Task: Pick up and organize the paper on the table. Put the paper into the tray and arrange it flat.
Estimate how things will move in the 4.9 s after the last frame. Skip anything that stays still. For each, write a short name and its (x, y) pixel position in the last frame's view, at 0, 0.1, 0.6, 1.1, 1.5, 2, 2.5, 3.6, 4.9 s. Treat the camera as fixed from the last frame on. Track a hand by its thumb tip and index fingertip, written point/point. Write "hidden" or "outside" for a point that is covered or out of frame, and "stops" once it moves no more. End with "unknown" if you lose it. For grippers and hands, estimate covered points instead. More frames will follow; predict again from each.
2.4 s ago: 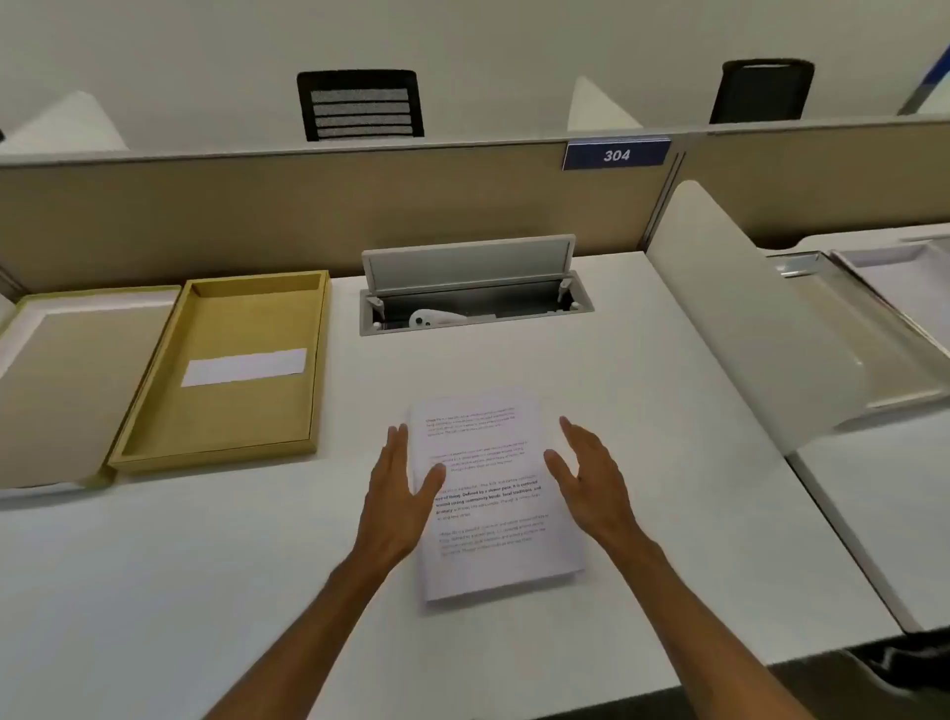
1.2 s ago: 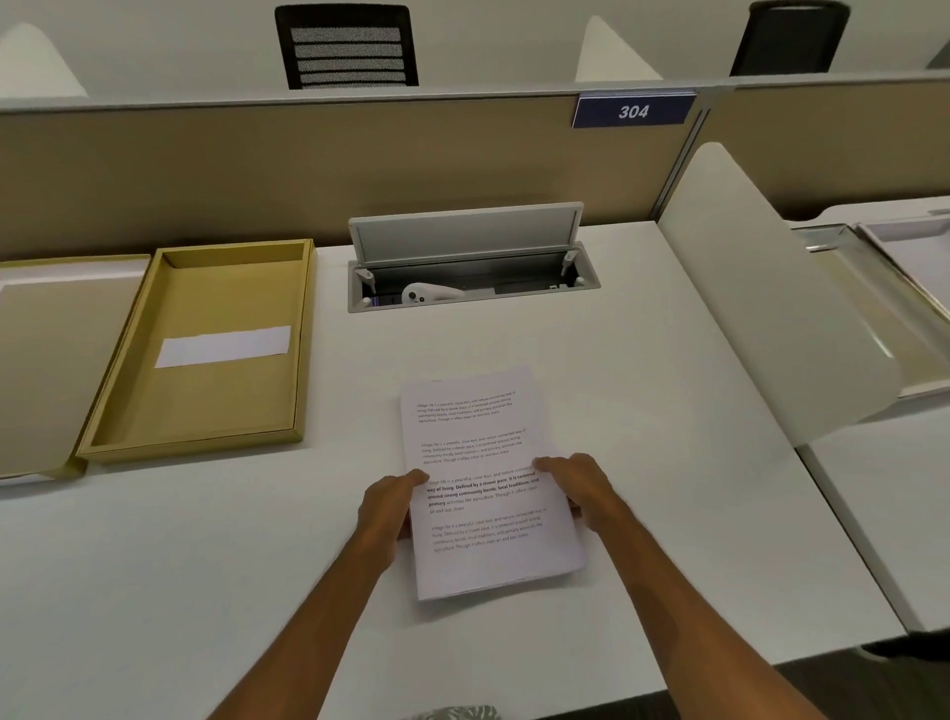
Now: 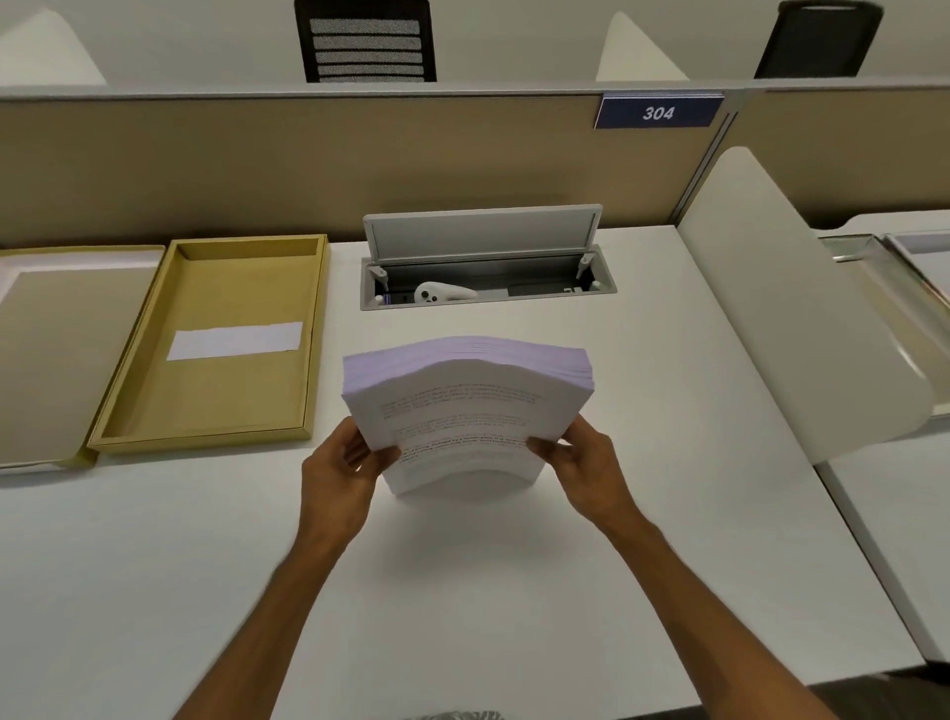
stack of printed white paper: (468, 423) (467, 421) (467, 418) (459, 422) (459, 420) (458, 421) (460, 419) (453, 427) (172, 355)
left hand: (394, 453)/(387, 416) (392, 450)/(388, 415) (391, 447)/(392, 414) (391, 399)/(371, 369) (363, 350)/(365, 360) (343, 339)/(372, 354) (381, 424)/(376, 395) (374, 447)/(368, 424) (122, 335)/(123, 334)
right hand: (538, 439)/(534, 410) (537, 439)/(533, 409) (536, 436)/(531, 409) (534, 394)/(557, 354) (559, 346)/(552, 345) (560, 327)/(549, 334) (548, 416)/(548, 375) (532, 431)/(528, 403) (276, 338)/(284, 323)

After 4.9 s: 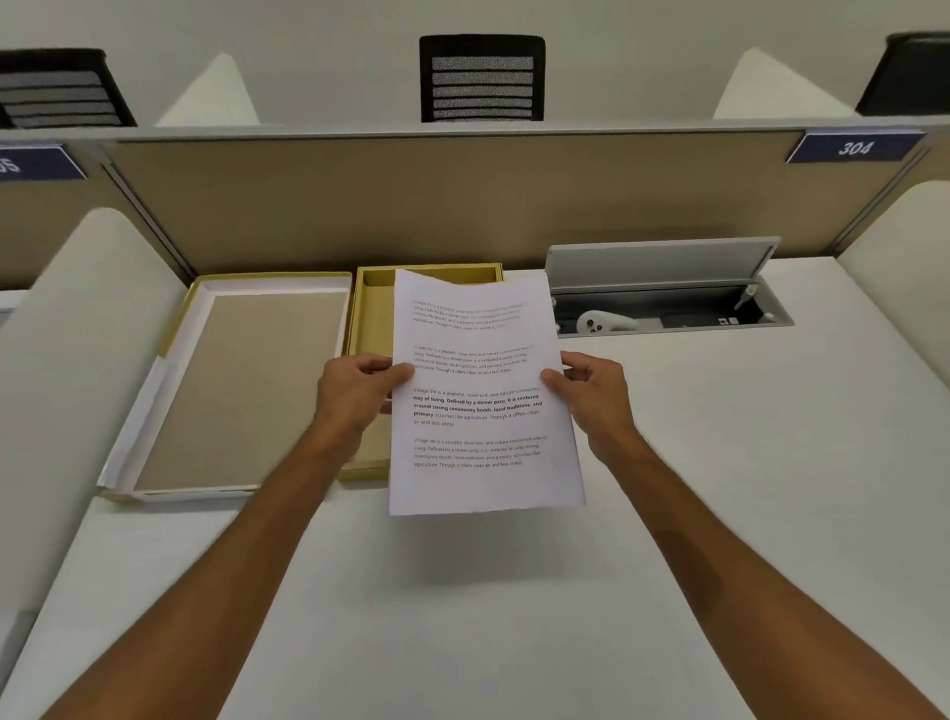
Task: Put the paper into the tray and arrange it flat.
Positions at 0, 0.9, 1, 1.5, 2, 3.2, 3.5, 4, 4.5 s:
stack of printed white paper: (478, 390) (432, 362) stops
left hand: (409, 367)/(403, 365) (381, 340)/(372, 348) (381, 339)/(371, 347) (415, 340)/(373, 338) (408, 340)/(398, 345) (427, 424)/(375, 350) (427, 422)/(372, 350) (420, 362)/(374, 337) (407, 359)/(373, 342)
right hand: (544, 373)/(545, 358) (476, 339)/(482, 336) (476, 340)/(483, 338) (467, 343)/(476, 342) (458, 345)/(471, 343) (409, 302)/(432, 295) (408, 303)/(431, 298) (456, 331)/(479, 315) (454, 346)/(475, 343)

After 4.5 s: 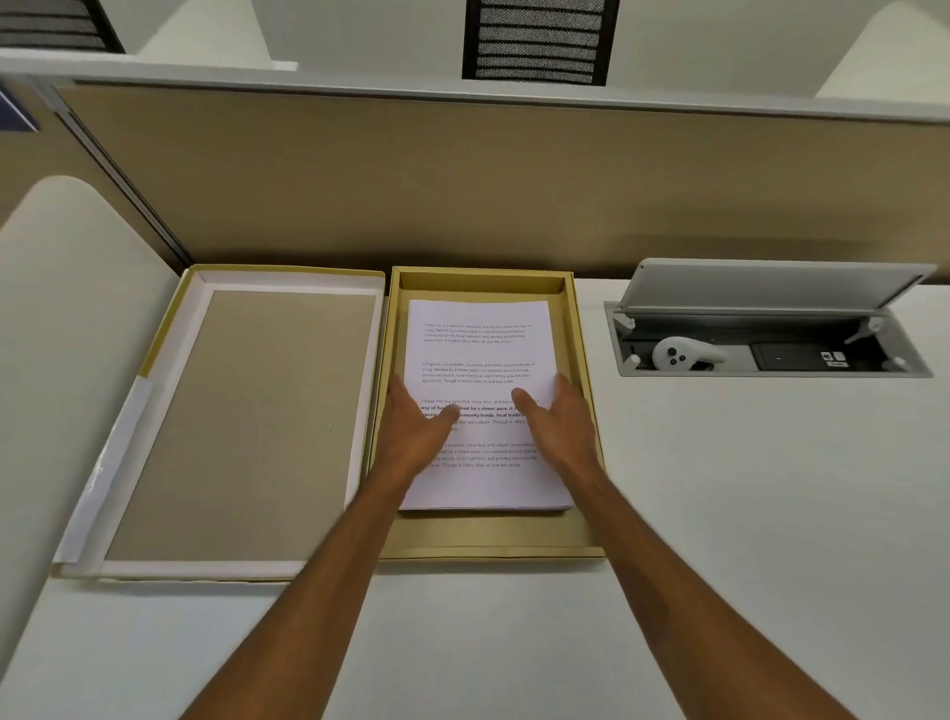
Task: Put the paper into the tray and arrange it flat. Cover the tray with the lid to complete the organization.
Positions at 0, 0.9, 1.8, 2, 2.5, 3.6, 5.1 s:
yellow box lid: (246, 414) (246, 414) (246, 422) (237, 418) (249, 357) (485, 414) (487, 409)
left hand: (457, 404)/(413, 373) (413, 424)/(377, 391) (315, 564)/(300, 559) (324, 562)/(294, 567) (340, 559)/(268, 543) (444, 590)/(410, 530) (439, 404)/(398, 363)
right hand: (518, 389)/(541, 381) (488, 452)/(518, 402) (396, 619)/(420, 546) (397, 618)/(419, 545) (400, 619)/(418, 548) (616, 526)/(618, 530) (557, 392)/(575, 359)

